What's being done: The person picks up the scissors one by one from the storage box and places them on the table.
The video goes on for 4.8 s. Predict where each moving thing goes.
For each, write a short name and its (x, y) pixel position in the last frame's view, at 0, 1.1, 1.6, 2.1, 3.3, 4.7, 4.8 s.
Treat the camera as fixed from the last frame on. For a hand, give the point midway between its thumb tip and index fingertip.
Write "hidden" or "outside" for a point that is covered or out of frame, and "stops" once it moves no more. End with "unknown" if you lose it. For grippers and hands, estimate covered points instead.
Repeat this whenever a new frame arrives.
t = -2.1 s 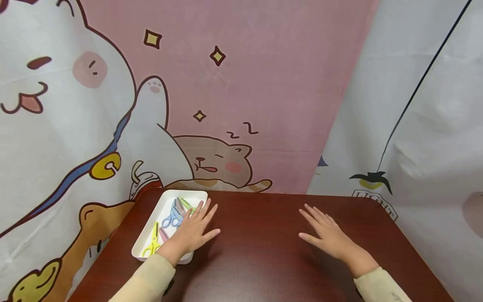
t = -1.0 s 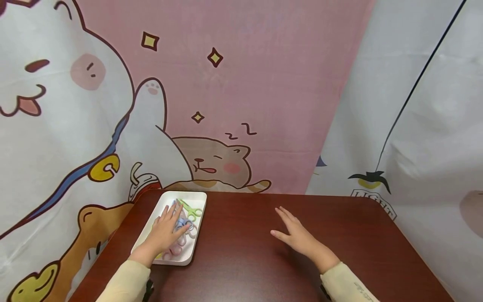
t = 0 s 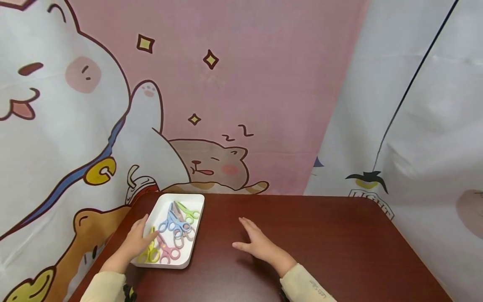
white plastic tray: (169, 231) (168, 230) (168, 230) (169, 230) (184, 229) (207, 229) (209, 229)
light blue scissors: (177, 223) (177, 222) (177, 223) (178, 223) (192, 223) (214, 222) (216, 222)
large pale pink scissors: (180, 217) (179, 217) (179, 217) (180, 217) (193, 218) (215, 218) (217, 218)
left hand: (156, 225) (145, 239) (143, 240) (144, 240) (159, 242) (183, 239) (185, 239)

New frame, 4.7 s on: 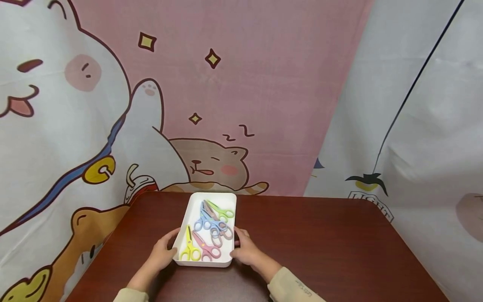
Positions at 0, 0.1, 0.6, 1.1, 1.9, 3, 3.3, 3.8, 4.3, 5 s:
white plastic tray: (207, 230) (209, 230) (217, 230) (228, 230) (241, 231) (255, 231) stops
light blue scissors: (214, 222) (215, 222) (223, 223) (233, 223) (245, 223) (257, 224) stops
large pale pink scissors: (215, 218) (217, 219) (224, 220) (233, 222) (246, 222) (256, 223) (258, 222) (250, 220) stops
left hand: (182, 240) (184, 240) (193, 239) (204, 239) (217, 240) (232, 241) (232, 240) (241, 241) (247, 245) (247, 245)
right hand: (237, 242) (239, 242) (248, 242) (258, 243) (273, 244) (288, 243) (288, 243) (288, 243) (289, 243) (277, 227)

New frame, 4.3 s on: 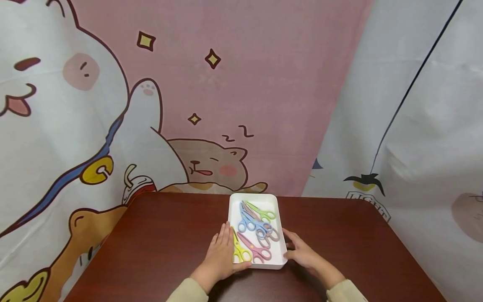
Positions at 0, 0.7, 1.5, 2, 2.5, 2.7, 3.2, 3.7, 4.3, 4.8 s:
light blue scissors: (257, 224) (257, 224) (257, 224) (257, 224) (255, 222) (255, 221) (258, 214) (264, 213) (276, 211) (287, 209)
right hand: (288, 243) (276, 227) (257, 228) (262, 231) (261, 230) (263, 227) (266, 222) (271, 219) (282, 216) (294, 215)

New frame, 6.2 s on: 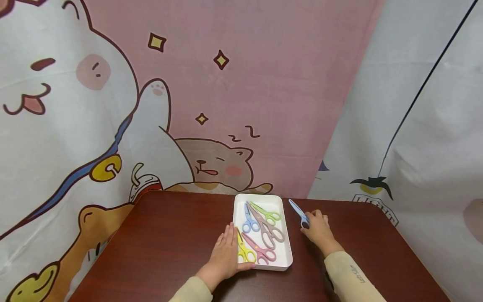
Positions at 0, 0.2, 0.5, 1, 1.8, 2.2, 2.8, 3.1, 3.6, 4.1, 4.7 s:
right hand: (310, 222) (311, 222) (311, 223) (312, 225) (312, 226) (312, 227) (308, 218) (301, 215) (286, 216) (268, 223) (266, 233)

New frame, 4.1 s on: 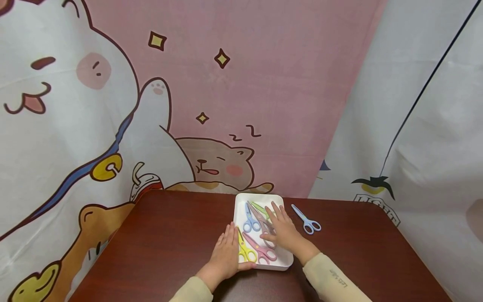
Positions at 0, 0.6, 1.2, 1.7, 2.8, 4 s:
large pale pink scissors: (264, 223) (264, 223) (264, 222) (264, 222) (264, 205) (278, 198)
right hand: (269, 223) (267, 233) (271, 236) (272, 238) (272, 220) (285, 213)

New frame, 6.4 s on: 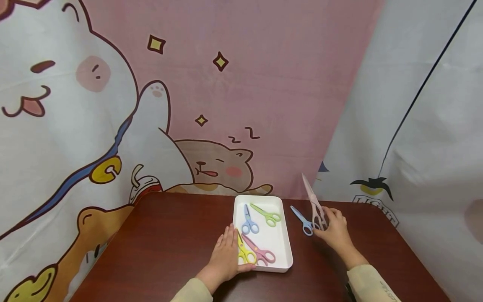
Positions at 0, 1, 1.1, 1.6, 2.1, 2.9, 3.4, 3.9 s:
large pale pink scissors: (314, 202) (325, 205) (326, 205) (331, 207) (333, 207) (336, 216) (334, 219) (333, 221)
right hand: (325, 219) (336, 222) (337, 222) (343, 224) (347, 224) (353, 232) stops

